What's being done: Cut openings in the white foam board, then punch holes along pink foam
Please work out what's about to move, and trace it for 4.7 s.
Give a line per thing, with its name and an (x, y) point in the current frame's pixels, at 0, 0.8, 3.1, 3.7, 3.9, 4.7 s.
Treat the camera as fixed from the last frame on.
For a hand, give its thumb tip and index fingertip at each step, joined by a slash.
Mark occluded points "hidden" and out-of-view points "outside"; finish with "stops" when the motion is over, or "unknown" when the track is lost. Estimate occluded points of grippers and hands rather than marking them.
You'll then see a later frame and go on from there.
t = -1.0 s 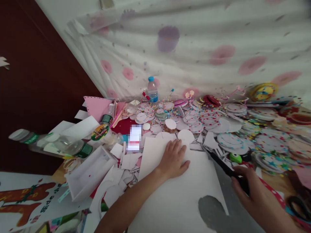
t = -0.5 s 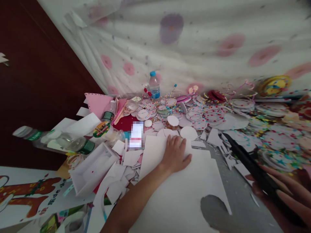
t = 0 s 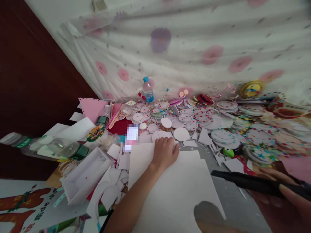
long black cutter knife: hidden (256, 181) (225, 164) (226, 167) (225, 166) (223, 153)

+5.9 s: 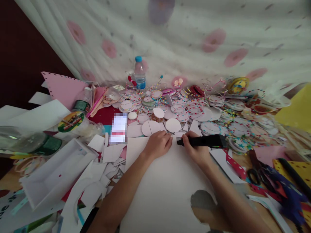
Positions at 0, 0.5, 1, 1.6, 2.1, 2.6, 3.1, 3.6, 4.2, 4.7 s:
white foam board: (163, 185) (163, 186) (163, 187) (161, 188) (154, 188) (157, 187) stops
long black cutter knife: (203, 141) (204, 144) (205, 144) (227, 167) (234, 172) (224, 170) (223, 169) (224, 171) (225, 172) (224, 168)
left hand: (172, 138)/(170, 140) (172, 138)/(171, 141) (172, 138)/(173, 139) (172, 139)/(170, 140) (179, 140)/(176, 140) stops
right hand: (183, 135)/(184, 141) (183, 138)/(185, 143) (183, 138)/(186, 144) (206, 152)/(201, 151) (203, 160)/(202, 155) (196, 163)/(190, 159) (196, 162)/(189, 159) (196, 164)/(190, 159) stops

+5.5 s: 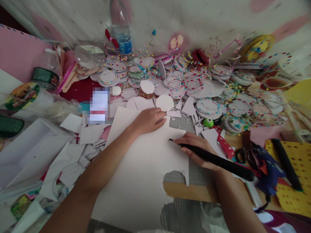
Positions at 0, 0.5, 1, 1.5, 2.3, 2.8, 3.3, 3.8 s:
long black cutter knife: (212, 159) (216, 163) (213, 172) (215, 180) (212, 191) (206, 201) (214, 210) (183, 195)
right hand: (183, 149)/(175, 143) (184, 150)/(177, 145) (184, 154)/(178, 148) (185, 158)/(180, 152) (184, 163)/(180, 156) (182, 167)/(179, 159) (184, 174)/(182, 170) (160, 163)/(158, 160)

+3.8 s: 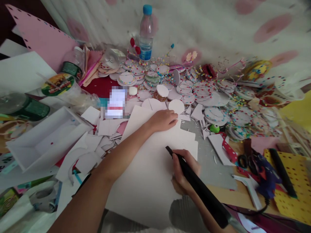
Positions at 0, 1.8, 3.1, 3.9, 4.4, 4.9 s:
white foam board: (151, 164) (151, 164) (152, 161) (154, 177) (150, 169) (150, 166)
long black cutter knife: (198, 185) hidden (221, 160) (228, 161) (221, 165) (212, 170)
left hand: (177, 120)/(175, 122) (177, 121)/(174, 121) (178, 120)/(176, 120) (167, 185)/(169, 169) (154, 193)/(159, 158) (160, 184)/(161, 149)

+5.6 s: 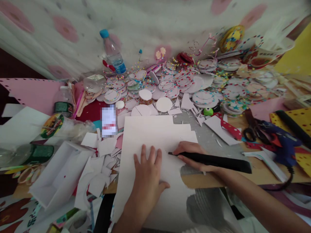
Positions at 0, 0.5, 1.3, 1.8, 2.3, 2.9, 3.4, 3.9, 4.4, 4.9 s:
white foam board: (155, 170) (155, 170) (158, 164) (161, 169) (164, 181) (173, 158) (177, 159) (172, 165) stops
long black cutter knife: (211, 161) (212, 166) (203, 127) (195, 123) (186, 119) (211, 109) (226, 111) (206, 124) (192, 139) (188, 148)
left hand: (166, 185)/(160, 151) (168, 186)/(160, 151) (170, 174)/(161, 150) (181, 209)/(168, 164) outside/(185, 196) (200, 189)/(184, 157) (168, 168)/(161, 145) (164, 162)/(155, 142) (163, 160)/(155, 139) (163, 160)/(156, 139)
right hand: (180, 157)/(176, 157) (179, 160)/(175, 162) (178, 129)/(176, 132) (172, 125)/(171, 128) (166, 124)/(166, 127) (181, 109)/(180, 111) (191, 107)/(192, 110) (178, 119)/(179, 123) (167, 135)/(169, 132) (165, 141)/(165, 138)

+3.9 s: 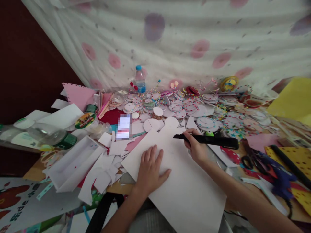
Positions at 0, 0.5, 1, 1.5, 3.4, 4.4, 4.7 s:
white foam board: (176, 173) (176, 173) (175, 174) (175, 175) (175, 174) (178, 174) (167, 166)
long black cutter knife: (207, 140) (195, 151) (191, 159) (190, 161) hidden (206, 159) (265, 171)
left hand: (168, 169)/(163, 150) (167, 168)/(163, 147) (168, 168)/(164, 147) (168, 167)/(164, 147) (167, 167)/(163, 147) (146, 144)/(144, 136) (131, 144)/(130, 145)
right hand: (185, 132)/(185, 136) (174, 144)/(176, 142) (172, 150)/(172, 147) (172, 151)/(172, 149) unknown

